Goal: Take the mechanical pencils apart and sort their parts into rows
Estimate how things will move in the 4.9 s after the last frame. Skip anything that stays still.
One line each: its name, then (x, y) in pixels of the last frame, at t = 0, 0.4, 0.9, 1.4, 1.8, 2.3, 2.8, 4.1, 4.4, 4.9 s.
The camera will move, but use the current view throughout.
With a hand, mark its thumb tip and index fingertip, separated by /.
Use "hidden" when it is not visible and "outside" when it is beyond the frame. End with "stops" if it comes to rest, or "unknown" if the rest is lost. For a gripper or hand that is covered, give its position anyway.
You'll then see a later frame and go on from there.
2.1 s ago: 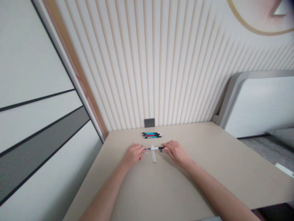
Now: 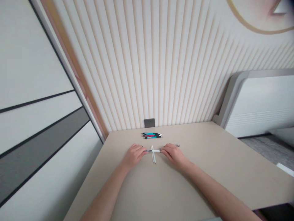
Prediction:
white pencil barrel: (153, 151) (151, 150) (145, 141) (151, 147) (153, 152) (153, 152) (152, 151) (130, 150) (130, 152) hidden
black pencil grip: (162, 151) (166, 153) (166, 165) stops
thin white refill tube: hidden (158, 151) (156, 168) stops
left hand: (147, 153)/(146, 153) (146, 152)/(147, 150) (140, 145)/(141, 144) (145, 151)/(146, 150) (148, 153)/(148, 153) (148, 151)/(147, 151) (146, 150)/(146, 150) (131, 144)/(132, 141) (132, 145)/(133, 146) (133, 146)/(135, 147)
right hand: (162, 152)/(161, 153) (163, 153)/(161, 154) (164, 167)/(163, 170) (162, 155)/(159, 151) (160, 156)/(154, 154) (159, 157)/(155, 158) (159, 154)/(157, 156) (160, 157)/(157, 157) (160, 157)/(157, 157) (153, 152)/(151, 153)

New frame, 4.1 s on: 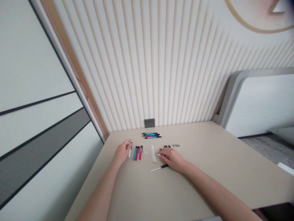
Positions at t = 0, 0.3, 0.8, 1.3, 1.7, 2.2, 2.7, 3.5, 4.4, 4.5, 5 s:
black pencil grip: (164, 166) (164, 166) (164, 166) (164, 166) (164, 166) (165, 166) (166, 166) (169, 158) stops
thin white refill tube: (156, 169) (156, 169) (156, 169) (156, 169) (156, 169) (156, 169) (156, 170) (158, 156) (149, 154) (151, 154) (152, 155)
left hand: (131, 144)/(132, 141) (133, 145)/(134, 146) (134, 146)/(135, 147) (133, 147)/(135, 146) (133, 147)/(135, 145) (132, 146)/(134, 144) (148, 153)/(147, 155) (151, 156)/(153, 156) (146, 151)/(149, 151) (147, 151)/(150, 151) (149, 152)/(153, 149)
right hand: (160, 156)/(157, 157) (160, 156)/(157, 156) (153, 152)/(151, 153) (150, 153)/(153, 154) (150, 154)/(152, 154) (152, 159)/(154, 158) (163, 168)/(160, 165) (166, 158)/(161, 157) stops

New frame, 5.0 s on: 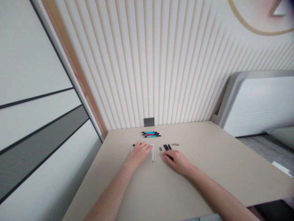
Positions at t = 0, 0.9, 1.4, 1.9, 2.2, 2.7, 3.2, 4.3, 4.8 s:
black pencil grip: (170, 157) (167, 149) (166, 148) (170, 148) stops
left hand: (148, 151)/(153, 148) (153, 157)/(154, 157) (154, 157)/(154, 157) (157, 161)/(156, 157) (161, 160)/(161, 153) (163, 157)/(166, 148) (162, 157)/(166, 148) (164, 160)/(168, 152) (164, 160)/(169, 152)
right hand: (166, 157)/(162, 158) (166, 151)/(165, 149) (166, 150)/(165, 149) (169, 148)/(166, 147) (170, 147)/(169, 144) (171, 147)/(168, 146) (172, 150)/(169, 148) (172, 152)/(169, 149) (175, 151)/(170, 148)

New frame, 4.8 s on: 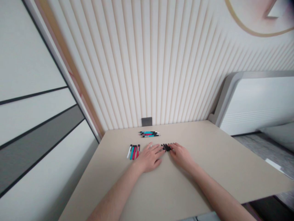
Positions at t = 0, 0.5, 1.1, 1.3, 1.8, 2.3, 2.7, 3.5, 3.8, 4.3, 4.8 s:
blue pencil barrel: (147, 136) (147, 136) (147, 136) (147, 136) (149, 137) (149, 137) (150, 150) (150, 156) stops
black pencil grip: (155, 136) (155, 136) (155, 136) (155, 136) (156, 136) (155, 138) (159, 150) (160, 153) stops
silver pencil tip: hidden hidden (160, 135) (160, 135) (160, 136) (159, 138) (164, 150) (164, 152) (164, 154) (165, 150) (165, 151)
left hand: (162, 160)/(166, 152) (162, 161)/(166, 152) (161, 160)/(166, 151) (161, 160)/(165, 150) (145, 136)/(147, 138) (145, 136)/(145, 139) (143, 153)/(145, 152) (143, 161)/(146, 157) stops
right hand: (173, 151)/(168, 147) (171, 150)/(169, 148) (171, 150)/(168, 148) (172, 146)/(169, 147) (171, 147)/(167, 147) (170, 148)/(167, 149) (166, 148)/(164, 155) (164, 151)/(163, 155) (164, 152)/(167, 161) (165, 153)/(163, 150) (165, 151)/(163, 151)

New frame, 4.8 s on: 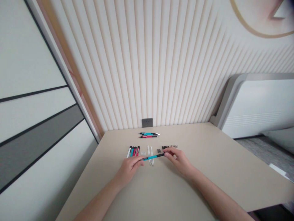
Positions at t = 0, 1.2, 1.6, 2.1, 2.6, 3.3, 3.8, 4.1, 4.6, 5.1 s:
black pencil grip: (160, 155) (160, 157) (160, 157) (161, 160) (159, 160) (160, 162) (159, 158) (161, 159) (162, 159) (164, 161)
silver pencil tip: (165, 153) (178, 145) stops
left hand: (142, 161)/(146, 158) (142, 162)/(145, 161) (142, 161)/(146, 159) (142, 163)/(146, 162) (141, 162)/(144, 162) (143, 165)/(144, 170) (142, 160)/(145, 159) (142, 161)/(146, 160) stops
right hand: (165, 154)/(163, 153) (180, 147)/(177, 144) (175, 145)/(172, 146) (163, 160)/(164, 164) (162, 162)/(160, 161) (162, 163)/(164, 165) (160, 161)/(158, 158) (161, 161)/(160, 158) (160, 164)/(158, 158) (160, 164)/(158, 160)

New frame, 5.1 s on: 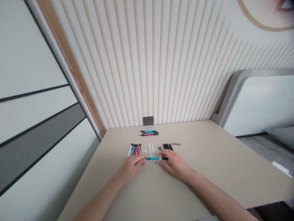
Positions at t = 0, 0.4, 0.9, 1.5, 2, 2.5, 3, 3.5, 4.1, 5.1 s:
blue pencil barrel: (153, 158) (145, 149) (146, 150) (147, 151) (152, 156) (154, 156) (147, 147) (147, 147) (153, 152) (154, 155)
black pencil grip: (164, 158) (173, 156) (171, 156) (176, 163) (176, 163) (176, 163) (176, 163) (176, 163) (176, 163) hidden
thin white refill tube: (160, 158) (162, 150) (163, 151) (169, 147) (163, 149) (154, 159) (150, 154) (149, 157) (150, 158) (151, 159)
left hand: (144, 159)/(148, 159) (140, 153)/(141, 153) (141, 154)/(142, 154) (141, 155)/(142, 154) (144, 157)/(148, 155) (145, 157)/(149, 154) (141, 151)/(143, 148) (141, 151)/(143, 148) (144, 154)/(148, 151) (146, 157)/(149, 156)
right hand: (161, 161)/(160, 157) (167, 153)/(164, 155) (166, 153)/(165, 157) (168, 146)/(166, 148) (162, 151)/(160, 151) (155, 162)/(154, 164) (158, 159)/(156, 162) (161, 156)/(158, 156) (155, 164)/(157, 170) (159, 158)/(161, 165)

